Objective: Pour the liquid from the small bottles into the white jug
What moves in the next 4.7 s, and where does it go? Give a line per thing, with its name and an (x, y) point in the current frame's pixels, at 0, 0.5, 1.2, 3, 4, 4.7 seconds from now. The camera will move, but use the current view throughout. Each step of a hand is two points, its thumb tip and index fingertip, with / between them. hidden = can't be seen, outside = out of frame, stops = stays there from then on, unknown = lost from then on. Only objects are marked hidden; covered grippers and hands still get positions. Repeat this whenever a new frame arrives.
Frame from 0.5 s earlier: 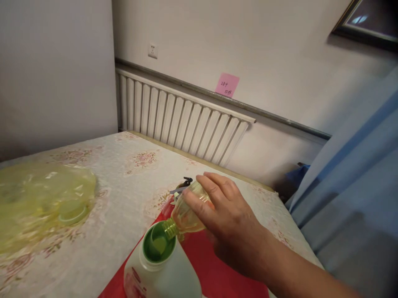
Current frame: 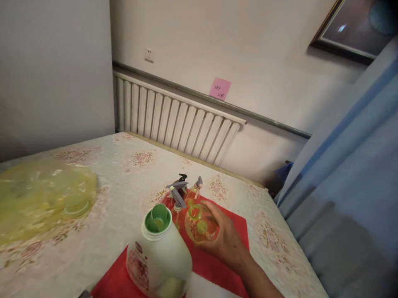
translucent yellow spray bottle body: (201, 223) outside outside outside outside hidden
right hand: (197, 241)/(201, 202) outside/(213, 268) outside unknown

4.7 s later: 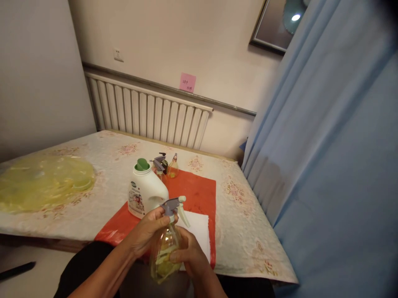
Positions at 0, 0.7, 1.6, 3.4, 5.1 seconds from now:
translucent yellow spray bottle body: (167, 252) (166, 266) (163, 264) hidden (172, 183)
gray spray trigger head with tube: (172, 206) (170, 212) (166, 215) hidden (174, 169)
right hand: (169, 261)/(166, 231) (177, 259)/(165, 250) (168, 269)/(160, 244) unknown

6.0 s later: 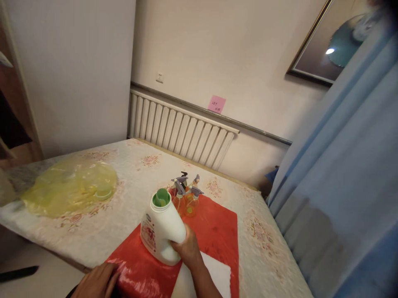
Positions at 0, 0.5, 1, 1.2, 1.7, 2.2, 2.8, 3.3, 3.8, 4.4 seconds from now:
white jug with green spout: (163, 229) (159, 233) (156, 238) (155, 241) (153, 245) (157, 247) (159, 249) stops
right hand: (171, 240)/(174, 227) (166, 251)/(170, 247) (161, 256)/(163, 247) (159, 258)/(162, 243) (158, 261)/(162, 256) (158, 263)/(162, 258) (156, 265)/(162, 256) (156, 266)/(161, 256) (156, 264)/(161, 257) (153, 268)/(160, 258)

